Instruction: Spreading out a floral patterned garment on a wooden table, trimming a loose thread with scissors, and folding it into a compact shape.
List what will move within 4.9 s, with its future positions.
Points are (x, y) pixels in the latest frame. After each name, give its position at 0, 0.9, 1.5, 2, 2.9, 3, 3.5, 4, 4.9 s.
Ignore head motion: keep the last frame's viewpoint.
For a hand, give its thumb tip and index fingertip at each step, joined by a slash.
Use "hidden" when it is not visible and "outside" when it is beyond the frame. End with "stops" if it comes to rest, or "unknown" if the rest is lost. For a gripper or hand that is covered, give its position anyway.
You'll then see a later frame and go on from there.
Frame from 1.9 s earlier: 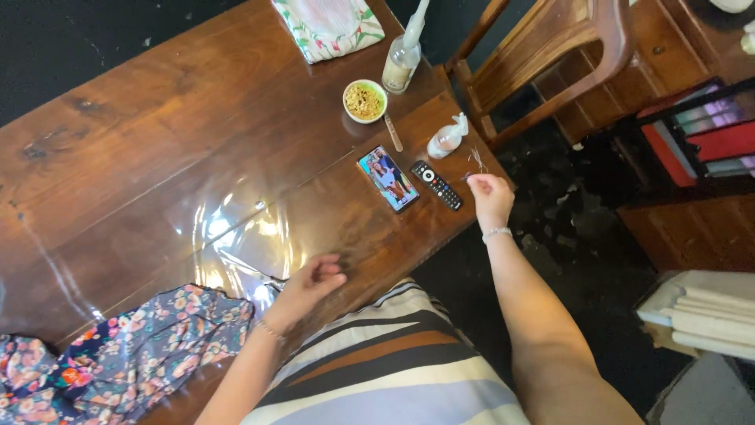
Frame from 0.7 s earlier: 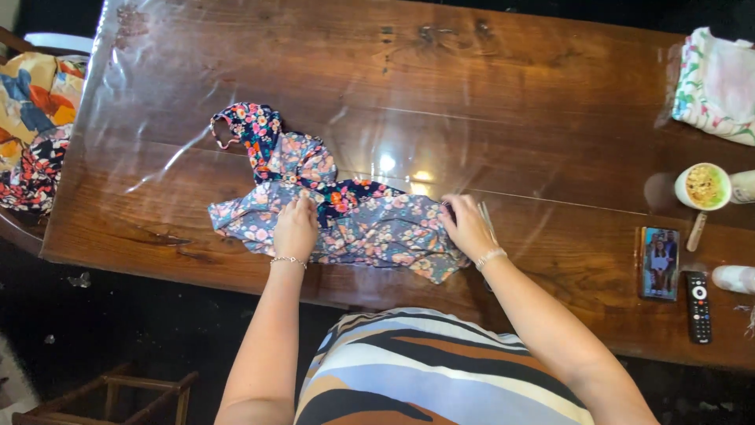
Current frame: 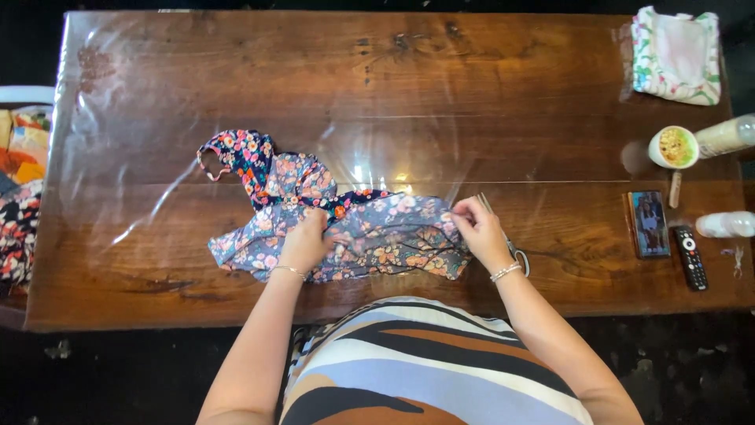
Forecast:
navy floral dress: (330, 222) (318, 229) (309, 231) (281, 234) (302, 233) (307, 232) (268, 226) (299, 228) (305, 240)
left hand: (335, 241)/(326, 230) (317, 173)/(319, 175) (274, 188)/(281, 191) (376, 243)/(358, 187) (227, 191)/(248, 186) (233, 199)/(252, 194) (376, 245)/(373, 210) (308, 191)/(318, 199) (195, 184)/(215, 192)
right hand: (452, 218)/(454, 211) (399, 241)/(404, 231) (421, 208)/(415, 212) (380, 224)/(379, 226) (421, 198)/(424, 192) (427, 195)/(428, 188) (368, 223)/(363, 216) (372, 237)/(372, 225) (396, 279)/(390, 241)

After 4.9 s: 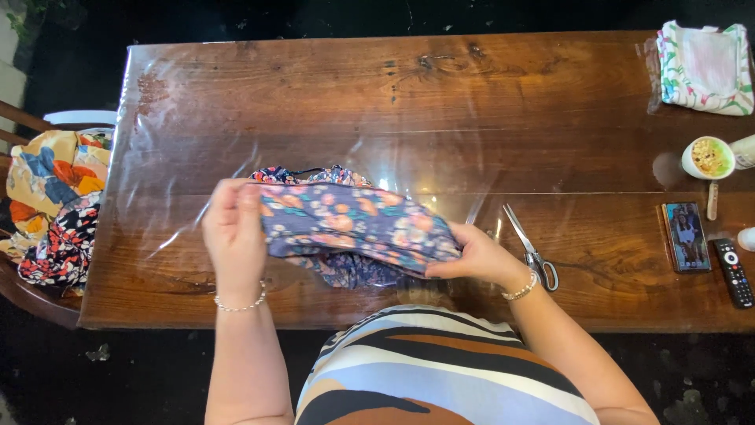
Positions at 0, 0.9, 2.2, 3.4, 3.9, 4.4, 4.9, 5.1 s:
navy floral dress: (348, 227) (337, 237) (351, 232) (312, 225) (317, 235) (306, 246) (292, 258) (288, 261)
left hand: (247, 184)/(263, 192) (294, 279)/(290, 268) (317, 207)/(329, 211) (387, 242)/(387, 217) (278, 175)/(286, 180) (242, 213)/(245, 207) (192, 259)/(201, 257) (190, 271)/(199, 268)
right hand: (425, 279)/(419, 242) (436, 265)/(440, 260) (407, 245)/(417, 224) (382, 223)/(373, 222) (364, 264)/(365, 254) (456, 230)/(452, 210) (384, 268)/(375, 239) (374, 260)/(362, 230)

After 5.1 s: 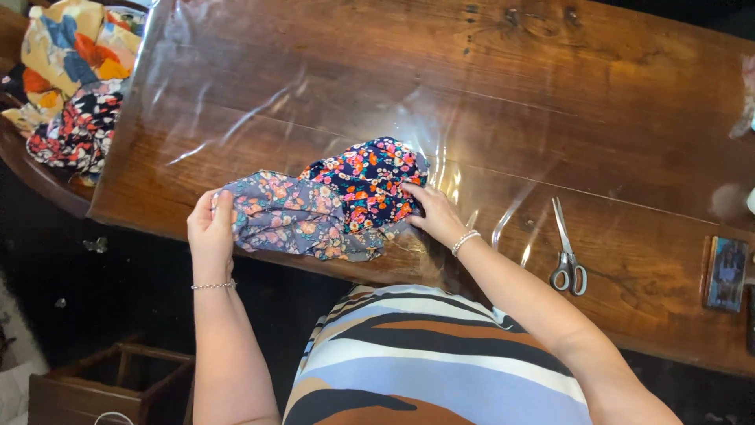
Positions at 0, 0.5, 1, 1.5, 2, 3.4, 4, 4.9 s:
navy floral dress: (324, 203) (386, 216) (379, 214) (545, 195) (583, 221) (557, 237) (536, 231) (672, 264)
scissors: (566, 254) (566, 254) (556, 242) (683, 284) (708, 281) (698, 315) stops
left hand: (228, 189)/(237, 188) (378, 293)/(391, 280) (376, 190)/(360, 182) (565, 236)/(572, 231) (534, 234)/(560, 203) (518, 214)/(534, 189) (280, 132)/(297, 97) (703, 164)/(692, 175)
right hand: (406, 223)/(402, 188) (502, 236)/(503, 230) (547, 254)/(561, 242) (661, 291)/(675, 287) (656, 275)/(674, 263) (621, 301)/(609, 285) outside (753, 274)/outside

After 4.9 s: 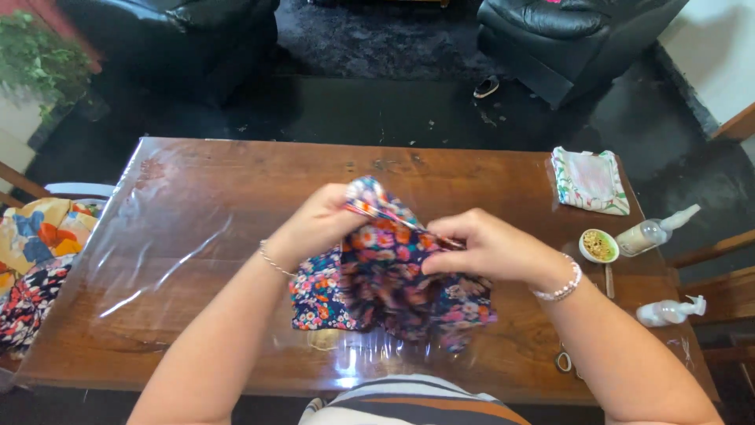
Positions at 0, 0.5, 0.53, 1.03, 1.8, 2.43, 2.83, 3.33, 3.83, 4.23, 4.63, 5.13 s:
navy floral dress: (389, 272) (482, 266) (493, 266) (390, 221) (357, 161) (300, 212) (337, 282) (344, 321) (362, 315) (372, 320) (369, 338) (362, 346)
left hand: (380, 217)/(382, 223) (357, 334)/(333, 321) (349, 326)/(331, 315) (197, 154)/(201, 152) (82, 57)/(76, 56) (76, 135)/(69, 123) (208, 228)/(228, 230) (238, 254)/(243, 250) (252, 263)/(262, 267) (250, 288)/(252, 298) (251, 331)/(255, 326) (290, 383)/(308, 376)
right hand: (424, 266)/(428, 254) (668, 180)/(646, 177) (696, 173)/(672, 182) (618, 221)/(614, 198) (652, 125)/(647, 124) (562, 196)/(593, 183) (491, 243)/(485, 244) (485, 262)/(481, 258) (490, 276)/(482, 278) (507, 295)/(502, 299) (519, 335)/(515, 333) (486, 393)/(469, 375)

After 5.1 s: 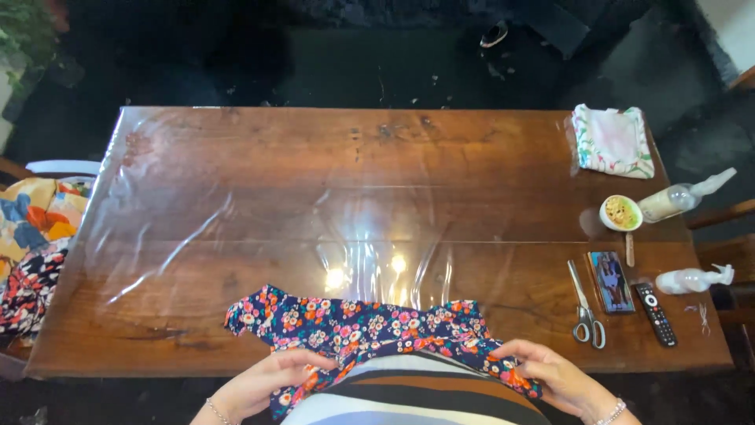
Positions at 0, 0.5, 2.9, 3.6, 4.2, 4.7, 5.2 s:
navy floral dress: (383, 331) (396, 302) (475, 172) (357, 218) (363, 220) (364, 224) (348, 212)
left hand: (312, 373)/(329, 364) (289, 294)/(307, 278) unknown
right hand: (513, 372)/(494, 354) (515, 306)/(503, 279) (441, 322)/(447, 309) (239, 297)/(244, 297) (231, 303)/(234, 294) (262, 271)/(261, 255) (166, 294)/(150, 286)

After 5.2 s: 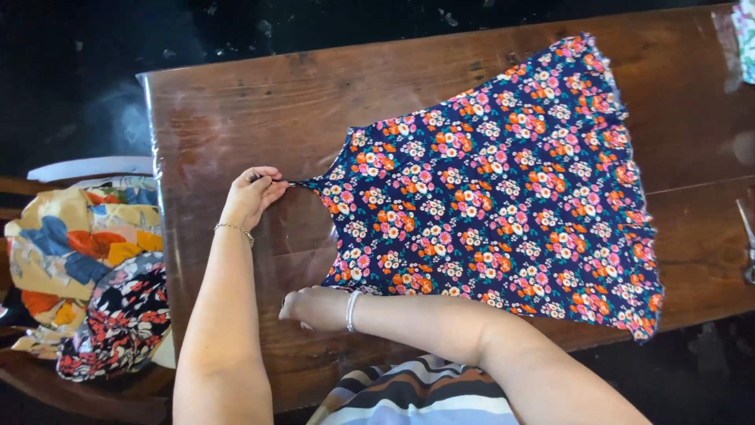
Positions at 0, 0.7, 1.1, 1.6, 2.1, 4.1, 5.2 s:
navy floral dress: (495, 195) (491, 207) (498, 200) (481, 204) (491, 206) (559, 251) (559, 251)
left hand: (269, 178)/(275, 172) (295, 302)/(282, 278) (277, 305)/(266, 304) (395, 309)/(379, 321) (379, 313)/(368, 314) (314, 405)/(322, 367) unknown
right hand: (304, 325)/(283, 321) (535, 287)/(534, 272) (622, 309)/(658, 299) (625, 306)/(640, 308) (648, 313)/(663, 313) outside unknown

